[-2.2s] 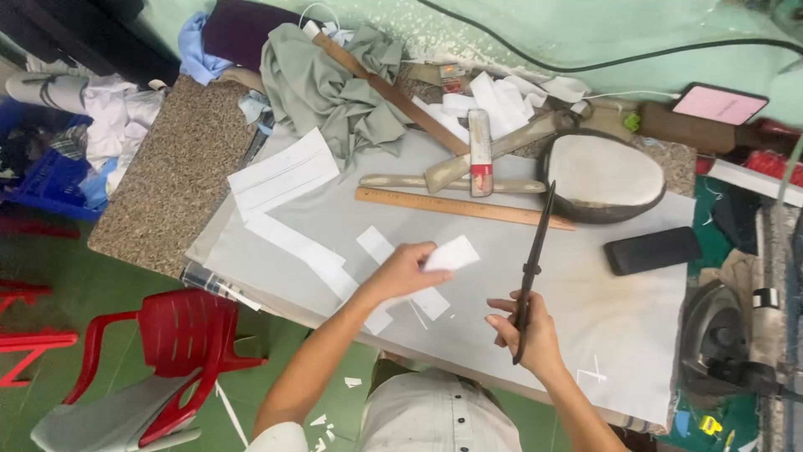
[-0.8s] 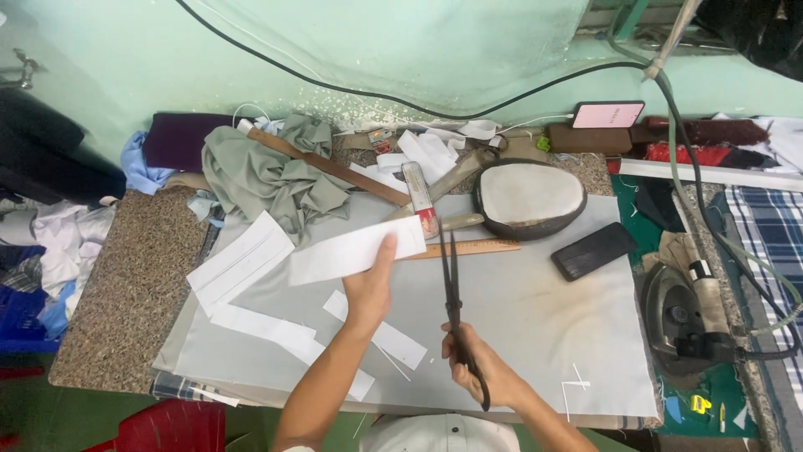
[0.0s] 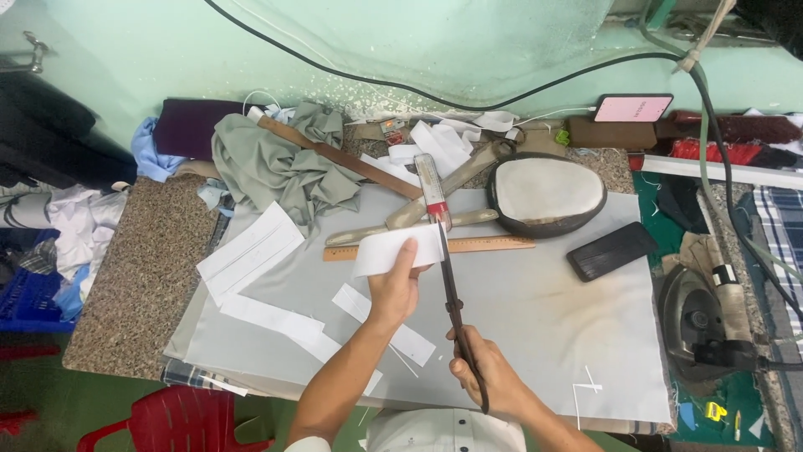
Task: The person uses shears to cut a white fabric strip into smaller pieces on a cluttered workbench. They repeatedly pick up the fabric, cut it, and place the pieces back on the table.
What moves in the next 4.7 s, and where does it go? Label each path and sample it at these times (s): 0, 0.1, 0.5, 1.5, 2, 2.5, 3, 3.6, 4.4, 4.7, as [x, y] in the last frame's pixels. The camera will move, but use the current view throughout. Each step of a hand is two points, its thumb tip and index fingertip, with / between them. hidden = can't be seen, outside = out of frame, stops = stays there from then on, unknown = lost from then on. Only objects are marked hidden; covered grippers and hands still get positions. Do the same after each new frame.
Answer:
large black tailor's shears: [453, 305] [453, 304] [449, 302] [448, 298] [447, 299] [449, 300] [453, 289] stops
white fabric strip with rounded corners: [397, 250] [398, 250] [393, 249] [394, 247] [392, 248] [392, 250] [404, 263] stops
left hand: [411, 242]/[407, 228] [411, 242]/[407, 230] [409, 241]/[406, 232] [410, 238]/[408, 231] [409, 238]/[406, 234] [411, 242]/[406, 236] [422, 257]/[417, 258] [425, 258]/[430, 245] [422, 257]/[419, 264] [421, 256]/[420, 255]
right hand: [453, 360]/[447, 346] [453, 359]/[446, 344] [449, 355]/[443, 343] [444, 351]/[441, 332] [445, 350]/[442, 334] [446, 350]/[447, 342] [442, 348]/[441, 313] [442, 346]/[445, 321] stops

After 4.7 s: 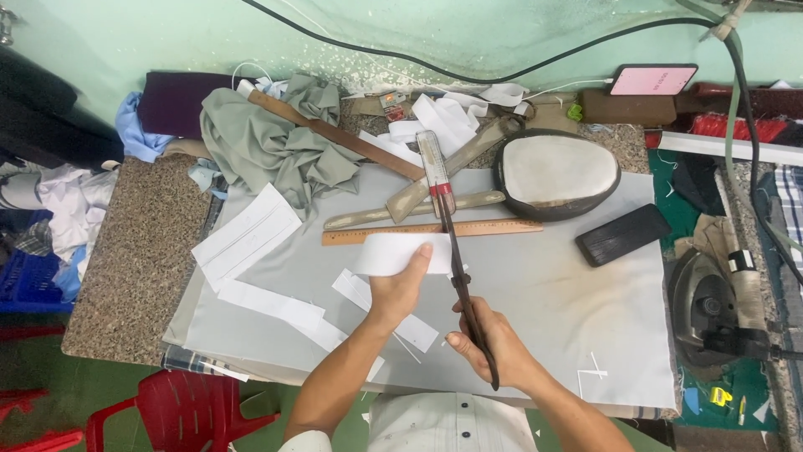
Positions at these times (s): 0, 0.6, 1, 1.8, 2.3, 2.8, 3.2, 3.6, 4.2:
white fabric strip with rounded corners: [400, 254] [401, 248] [399, 244] [396, 235] [393, 230] [391, 225] [390, 220] stops
left hand: [425, 246]/[424, 244] [426, 243]/[424, 251] [427, 243]/[422, 249] [427, 241]/[421, 242] [427, 240]/[421, 242] [426, 240]/[416, 243] [426, 239]/[415, 245] [424, 237]/[412, 245] [420, 239]/[409, 227]

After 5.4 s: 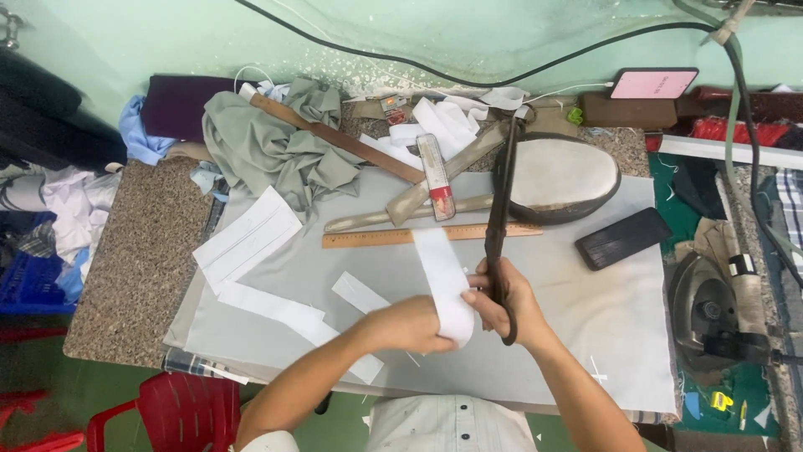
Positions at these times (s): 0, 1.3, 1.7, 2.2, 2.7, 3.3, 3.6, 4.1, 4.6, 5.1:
large black tailor's shears: [497, 229] [458, 290] [455, 292] [455, 292] [454, 291] [455, 284] stops
white fabric strip with rounded corners: [445, 286] [430, 258] [428, 254] [429, 255] [427, 255] [432, 257] stops
left hand: [471, 349]/[471, 322] [426, 237]/[419, 263] [423, 237]/[412, 267] [422, 239]/[415, 268] [420, 238]/[411, 268] [429, 245]/[404, 281] [430, 247]/[413, 279] [432, 249]/[408, 282] [433, 248]/[409, 278] [434, 248]/[411, 276]
right hand: [464, 294]/[473, 274] [450, 352]/[451, 327] [447, 351]/[448, 326] [447, 347]/[449, 328] [447, 345]/[449, 328] [443, 354]/[439, 306] [441, 347]/[443, 313] [442, 341]/[448, 319] stops

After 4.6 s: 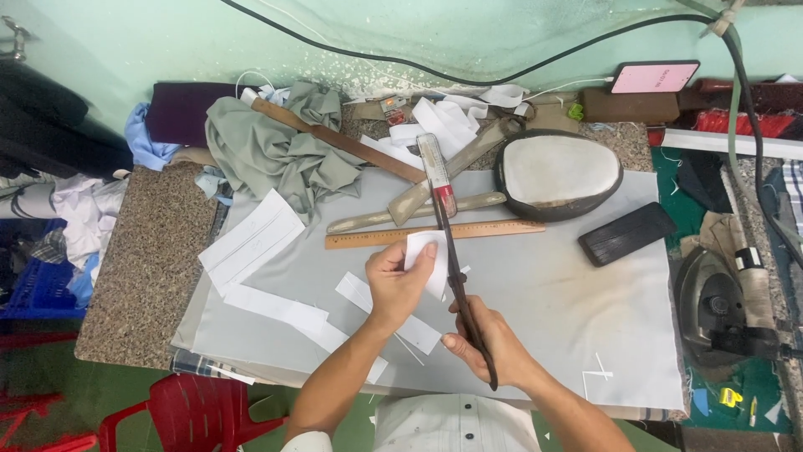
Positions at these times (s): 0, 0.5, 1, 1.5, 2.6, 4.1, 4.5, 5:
left hand: [431, 246]/[407, 277] [432, 246]/[410, 274] [432, 243]/[404, 272] [433, 246]/[414, 271] [432, 246]/[394, 273] [432, 245]/[405, 268] [430, 245]/[394, 264] [429, 245]/[392, 260]

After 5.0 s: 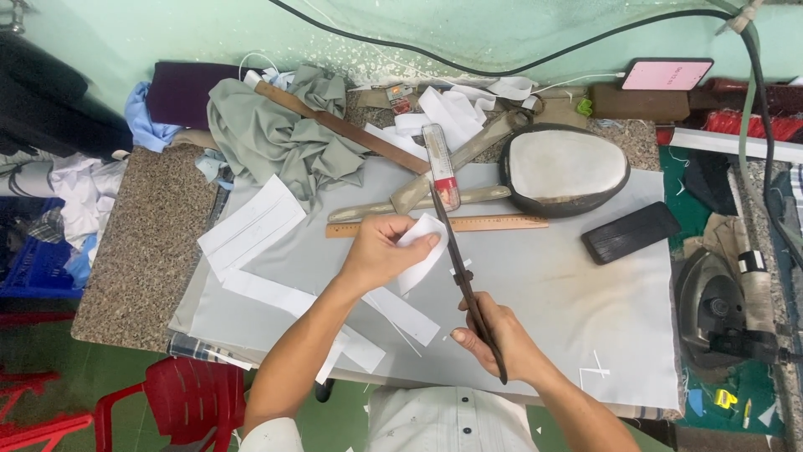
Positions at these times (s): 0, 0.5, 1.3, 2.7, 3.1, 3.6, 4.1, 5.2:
large black tailor's shears: [463, 277] [461, 279] [457, 282] [454, 282] [496, 241] [500, 239] [504, 220] [512, 214]
white fabric strip with rounded corners: [422, 251] [414, 251] [402, 252] [399, 251] [418, 247] [443, 281] [404, 238] [398, 233]
left hand: [435, 237]/[396, 250] [432, 237]/[404, 253] [426, 239]/[412, 249] [421, 241]/[405, 248] [429, 219]/[431, 224] [439, 254]/[444, 261] [417, 264]/[411, 270] [392, 296]/[368, 290]
right hand: [455, 333]/[461, 313] [455, 333]/[461, 315] [453, 333]/[460, 317] [452, 335]/[461, 323] [469, 292]/[483, 277] [456, 296]/[477, 275] [471, 260]/[494, 249] [480, 258]/[502, 246]

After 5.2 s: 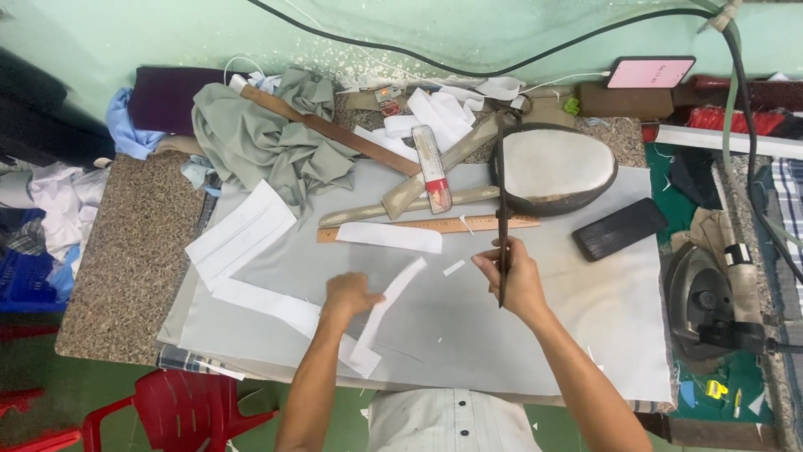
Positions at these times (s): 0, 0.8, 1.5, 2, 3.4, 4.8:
large black tailor's shears: [503, 215] [444, 412] [423, 389] [426, 387] [426, 386] [529, 213]
white fabric strip with rounded corners: [390, 236] [381, 284] [374, 260] stops
white rectangular fabric strip: [383, 305] [339, 336] [339, 336] [339, 336] [339, 336] [428, 301]
left hand: [386, 299]/[362, 293] [416, 332]/[416, 303] [418, 322]/[425, 298] [417, 321]/[426, 297] [418, 322]/[427, 296] [430, 294]/[433, 288]
right hand: [473, 259]/[494, 247] outside [403, 420]/[406, 430] [404, 412]/[412, 428] [406, 411]/[407, 425] [478, 277]/[504, 257]

